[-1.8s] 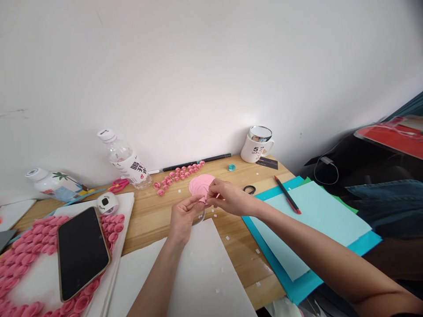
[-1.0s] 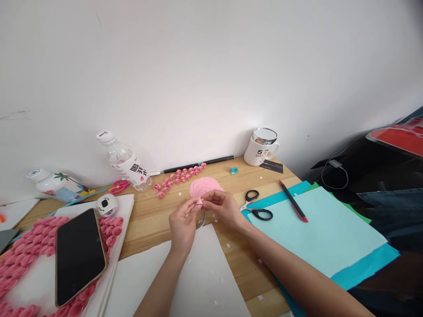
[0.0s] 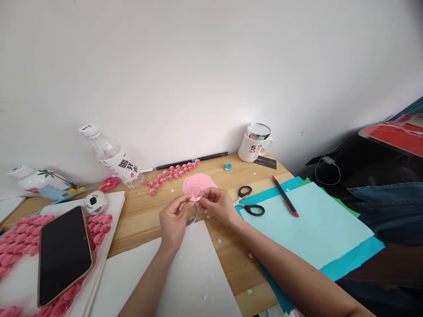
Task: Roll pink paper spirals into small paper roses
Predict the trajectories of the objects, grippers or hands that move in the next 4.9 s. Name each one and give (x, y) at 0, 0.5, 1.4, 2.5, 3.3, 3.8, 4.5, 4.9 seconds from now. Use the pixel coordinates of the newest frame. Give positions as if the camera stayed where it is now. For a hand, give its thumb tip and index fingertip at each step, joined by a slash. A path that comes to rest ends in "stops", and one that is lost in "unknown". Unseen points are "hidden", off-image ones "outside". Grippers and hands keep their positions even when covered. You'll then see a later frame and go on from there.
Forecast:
small pink paper rose: (194, 199) (193, 200) (193, 201) (194, 204) (184, 197) (192, 201) stops
left hand: (192, 201)/(191, 196) (191, 202)/(194, 199) (192, 201)/(193, 198) (194, 204)/(196, 201) (187, 200)/(187, 195) (193, 203)/(194, 200) (196, 207)/(199, 206) (195, 206)/(197, 203)
right hand: (198, 198)/(200, 200) (197, 199)/(195, 202) (198, 201)/(195, 204) (199, 205)/(198, 208) (196, 215)/(196, 213) (201, 203)/(198, 205) (200, 204)/(195, 205) (196, 205)/(196, 206)

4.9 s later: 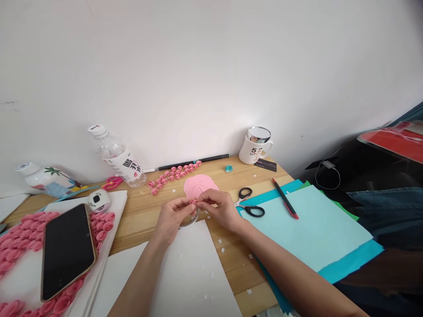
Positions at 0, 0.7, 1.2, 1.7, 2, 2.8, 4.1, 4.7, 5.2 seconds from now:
small pink paper rose: (194, 202) (196, 200) (195, 199) (196, 200) (196, 198) (204, 162) stops
thin metal ring: (189, 215) (189, 215) (189, 215) (189, 215) (189, 215) (186, 212) (172, 208) (170, 210) (176, 204)
left hand: (197, 204)/(199, 202) (202, 204)/(201, 197) (199, 200)/(200, 198) (200, 203)/(202, 199) (202, 205)/(200, 197) (188, 203)/(189, 194) (185, 207)/(190, 196) (180, 207)/(184, 200) (190, 198)/(191, 201)
right hand: (198, 204)/(197, 205) (201, 202)/(197, 199) (200, 203)/(195, 196) (201, 204)/(195, 202) (201, 203)/(196, 202) (206, 163)/(204, 164) (205, 197)/(206, 187) (206, 191)/(210, 191) (215, 178)/(215, 183)

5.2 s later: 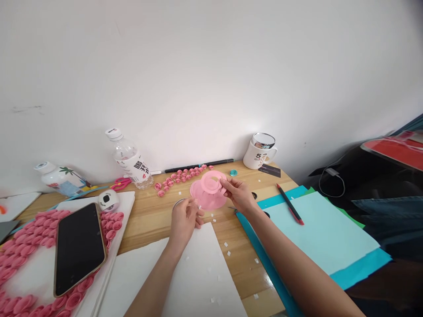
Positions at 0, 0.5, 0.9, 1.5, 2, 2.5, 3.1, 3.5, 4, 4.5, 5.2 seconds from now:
pink paper spiral: (211, 185) (220, 174) (203, 210) (202, 212) (197, 223) (192, 223) (188, 227) (189, 227) (192, 225) (201, 227) (208, 221)
black-handled scissors: (256, 203) (256, 203) (256, 203) (248, 208) (246, 199) (226, 215) (223, 217) (224, 217) (249, 203) (252, 203) (252, 203)
left hand: (198, 200)/(199, 203) (208, 205)/(205, 203) (197, 198)/(198, 194) (199, 201)/(201, 204) (197, 199)/(198, 209) (196, 200)/(196, 211) (197, 203)/(197, 211) (197, 203)/(197, 213) (199, 201)/(203, 205) (201, 201)/(207, 204) (204, 206)/(200, 218)
right hand: (222, 181)/(222, 186) (228, 178)/(226, 180) (208, 202)/(207, 200) (245, 201)/(232, 199) (253, 200)/(240, 194) (225, 228)/(216, 214) (225, 229)/(214, 221) (227, 230)/(215, 221) (259, 211)/(248, 202) (205, 211)/(201, 201) (206, 205)/(203, 201)

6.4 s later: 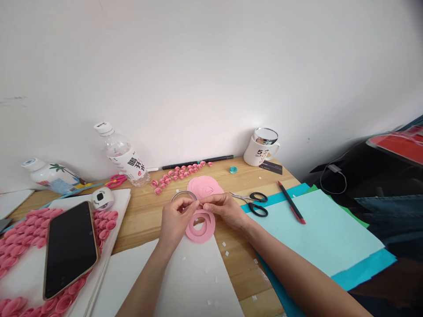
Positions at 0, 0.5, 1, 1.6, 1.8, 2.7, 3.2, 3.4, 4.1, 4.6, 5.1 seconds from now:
pink paper spiral: (200, 226) (201, 227) (201, 227) (203, 228) (203, 227) (205, 226) (207, 231) (206, 232) (205, 246) (201, 233) (206, 230)
left hand: (199, 202)/(197, 210) (201, 203)/(199, 210) (200, 203)/(199, 209) (202, 204)/(201, 210) (202, 204)/(200, 211) (203, 205)/(203, 211) (206, 207)/(205, 219) (207, 210)/(205, 223) (213, 220)/(208, 235) (205, 205)/(198, 220) (210, 210)/(212, 212)
right hand: (205, 207)/(199, 204) (204, 204)/(200, 207) (205, 202)/(199, 207) (204, 207)/(201, 206) (205, 207)/(201, 199) (204, 208)/(205, 198) (204, 217)/(205, 203) (206, 222)/(206, 208) (205, 237)/(201, 211) (206, 211)/(203, 207) (204, 208)/(201, 205)

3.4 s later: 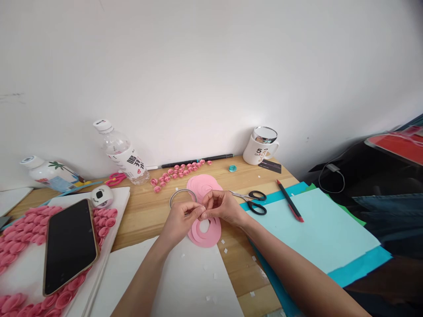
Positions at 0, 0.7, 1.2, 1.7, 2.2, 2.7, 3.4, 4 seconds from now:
pink paper spiral: (205, 230) (204, 244) (200, 231) (205, 228) (204, 214) (201, 214) (204, 212) (205, 211)
left hand: (206, 208)/(204, 221) (212, 218)/(207, 232) (204, 203)/(197, 218) (209, 208)/(211, 210) (206, 205)/(204, 219) (202, 202)/(195, 218) (201, 201)/(203, 195) (200, 199)/(200, 195)
right hand: (205, 220)/(205, 206) (204, 235)/(200, 209) (205, 209)/(202, 205) (204, 206)/(200, 203) (212, 196)/(208, 197) (212, 196)/(212, 191) (214, 193)/(213, 189) (215, 191)/(216, 192)

